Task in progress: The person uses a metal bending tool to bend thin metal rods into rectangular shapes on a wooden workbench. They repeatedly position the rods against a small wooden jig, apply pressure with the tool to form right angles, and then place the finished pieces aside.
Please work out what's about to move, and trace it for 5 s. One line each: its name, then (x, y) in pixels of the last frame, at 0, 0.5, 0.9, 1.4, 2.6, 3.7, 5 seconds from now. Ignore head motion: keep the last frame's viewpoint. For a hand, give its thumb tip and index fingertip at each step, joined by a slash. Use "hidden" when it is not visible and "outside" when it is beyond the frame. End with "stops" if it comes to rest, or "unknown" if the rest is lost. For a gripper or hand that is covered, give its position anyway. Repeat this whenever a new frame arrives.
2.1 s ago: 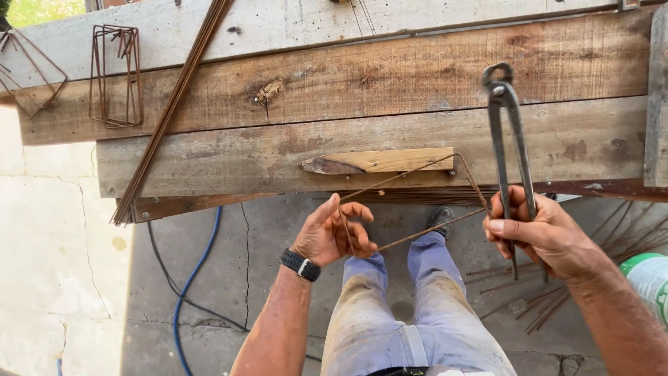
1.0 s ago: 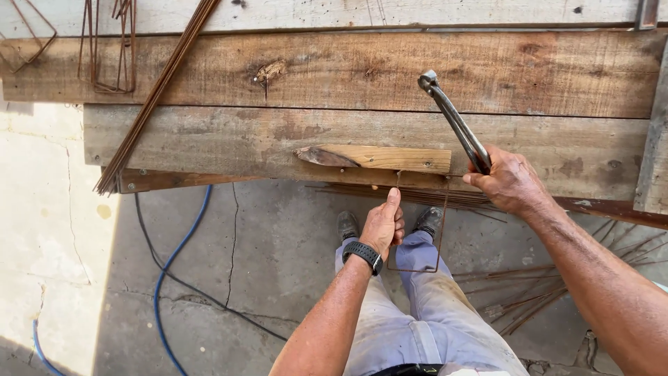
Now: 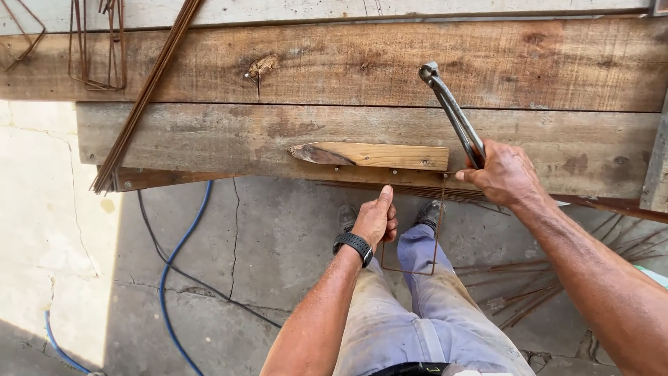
long-handled steel pincers: (456, 117) (450, 118) (498, 166) (503, 212) (418, 228) (476, 280) (552, 101)
rectangular bent rusty rod: (414, 221) (413, 218) (411, 218) (411, 216) (410, 214) (418, 226) (434, 146)
left hand: (390, 185)/(394, 214) (389, 175)/(398, 195) (386, 175)/(397, 196) (385, 174)/(397, 195) (389, 171)/(397, 199) (393, 266)/(395, 259) (424, 205)/(420, 203)
right hand: (458, 174)/(470, 165) (457, 171)/(471, 164) (515, 204)/(516, 213) (540, 230)/(517, 231) (385, 265)/(383, 263) (478, 302)/(481, 307) (505, 154)/(484, 153)

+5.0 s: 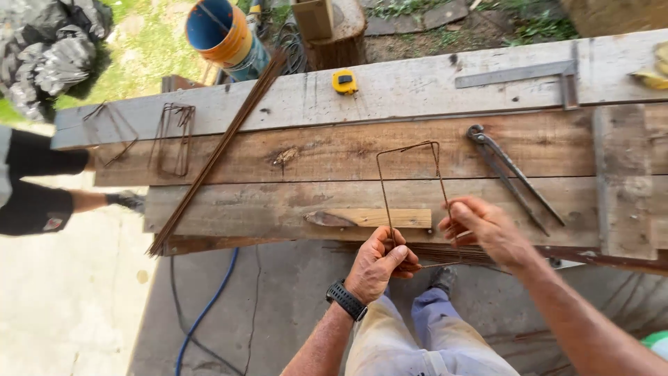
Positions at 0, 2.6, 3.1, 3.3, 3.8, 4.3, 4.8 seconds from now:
rectangular bent rusty rod: (413, 204) (167, 136) (167, 136) (167, 136) hidden hidden hidden
thin rusty metal rod: hidden hidden hidden (220, 144) (308, 216) (316, 218) (316, 223)
left hand: (404, 245)/(402, 244) (202, 174)/(197, 171) (207, 172)/(202, 175) (205, 171)/(202, 178) (264, 218)/(252, 222) (277, 215)/(263, 218) (353, 229)/(346, 206)

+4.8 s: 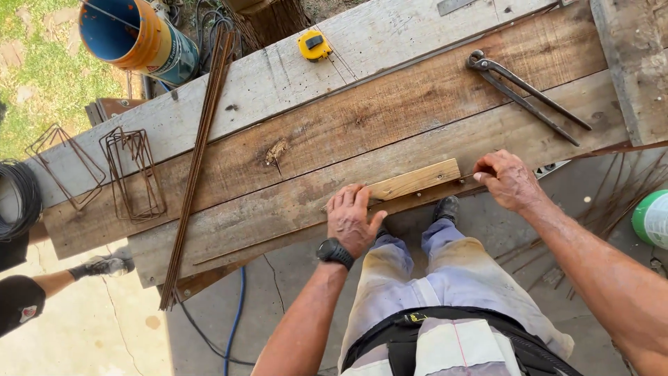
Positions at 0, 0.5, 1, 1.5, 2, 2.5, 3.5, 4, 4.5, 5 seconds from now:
long-handled steel pincers: (524, 94) (524, 94) (513, 91) (555, 134) (551, 190) (548, 188) (465, 237) (439, 233) (509, 227) (484, 180)
thin rusty metal rod: (339, 220) (350, 214) (350, 215) (351, 217) (357, 211) (358, 212) (345, 213) (345, 218) (422, 178) (418, 150)
left hand: (384, 214)/(368, 193) (396, 200)/(380, 177) (393, 201)/(380, 180) (392, 202)/(379, 181) (394, 202)/(380, 180) (394, 202)/(380, 182) (392, 201)/(378, 181) (394, 201)/(377, 178) (414, 182)/(413, 179) (429, 155)/(450, 156)
right hand: (478, 176)/(479, 170) (528, 136)/(538, 113) (547, 130)/(557, 106) (564, 156)/(569, 177) (567, 191)/(539, 195) (563, 187)/(540, 199) (449, 270)/(447, 270) (414, 251)/(412, 253) (507, 249)/(482, 245) (483, 209)/(477, 207)

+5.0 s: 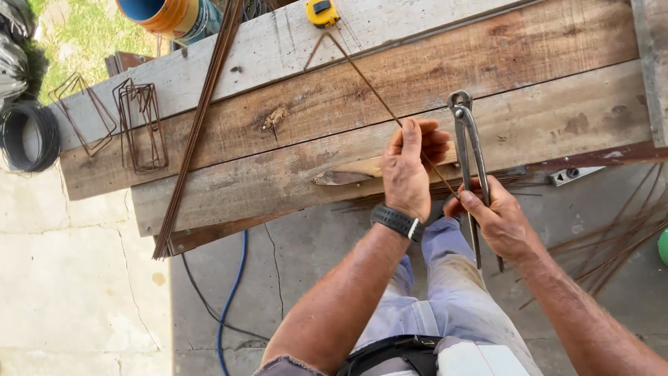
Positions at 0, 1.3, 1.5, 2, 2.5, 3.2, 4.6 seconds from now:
long-handled steel pincers: (472, 167) (523, 144) (542, 181) (537, 182) (532, 182) (462, 229) (489, 235)
thin rusty metal rod: (402, 125) (480, 168) (492, 164) (492, 164) (487, 163) (459, 177) (461, 186)
left hand: (407, 127)/(431, 132) (358, 195)/(371, 205) stops
right hand: (465, 196)/(461, 195) (548, 165)/(550, 165) (567, 187)/(554, 192) (554, 183)/(533, 190) (540, 184)/(553, 209) (445, 264)/(446, 265) (471, 256)/(475, 259)

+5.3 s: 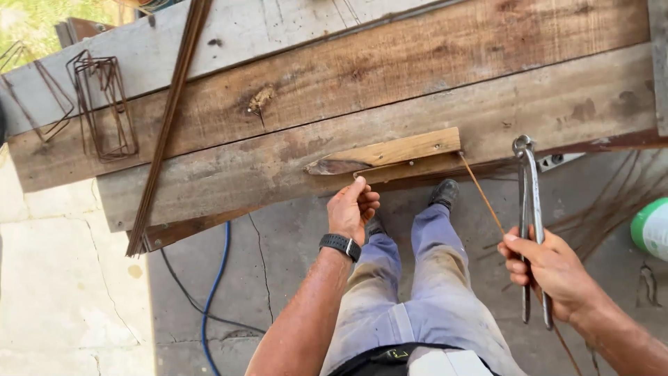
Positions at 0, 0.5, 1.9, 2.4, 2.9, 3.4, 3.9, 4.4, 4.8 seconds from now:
long-handled steel pincers: (531, 209) (513, 179) (541, 125) (504, 93) (503, 97) (514, 99) (559, 171) (545, 163) (539, 161)
thin rusty metal rod: (470, 172) (470, 162) (466, 161) (459, 151) stops
left hand: (364, 180)/(371, 191) (364, 171)/(369, 182) (443, 207)/(448, 206) (410, 175)/(419, 205) (408, 178)/(423, 201) (406, 167)/(423, 183) stops
right hand: (510, 241)/(514, 241) (507, 218)/(517, 220) (578, 160)/(582, 169) (521, 132)/(534, 129) (519, 138)/(535, 133) (534, 136)/(551, 128) (583, 175)/(558, 179) (568, 163)/(551, 176) (558, 163)/(553, 184)

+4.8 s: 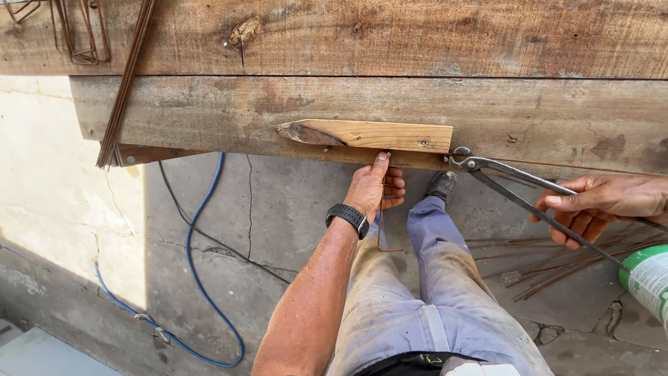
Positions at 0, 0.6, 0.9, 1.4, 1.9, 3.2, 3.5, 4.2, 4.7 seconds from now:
long-handled steel pincers: (527, 193) (529, 199) (529, 198) (520, 204) (436, 231) (456, 233) (468, 245) (459, 227) (472, 237)
thin rusty metal rod: (444, 154) (442, 155) (443, 154) (442, 157) (433, 161) (433, 176) (434, 178) stops
left hand: (384, 152)/(401, 175) (385, 152)/(400, 175) (384, 152)/(399, 175) (384, 152)/(399, 175) (385, 151)/(401, 175) (386, 152)/(397, 183) (387, 151)/(395, 193) (386, 153)/(391, 197) (391, 170)/(393, 185)
right hand: (544, 203)/(532, 221) (547, 207)/(535, 229) (545, 206)/(533, 230) (528, 247)/(557, 242) (405, 260)/(408, 257) (449, 244)/(434, 259) (449, 263)/(449, 261) (433, 250)/(436, 250) (435, 266)/(443, 260)

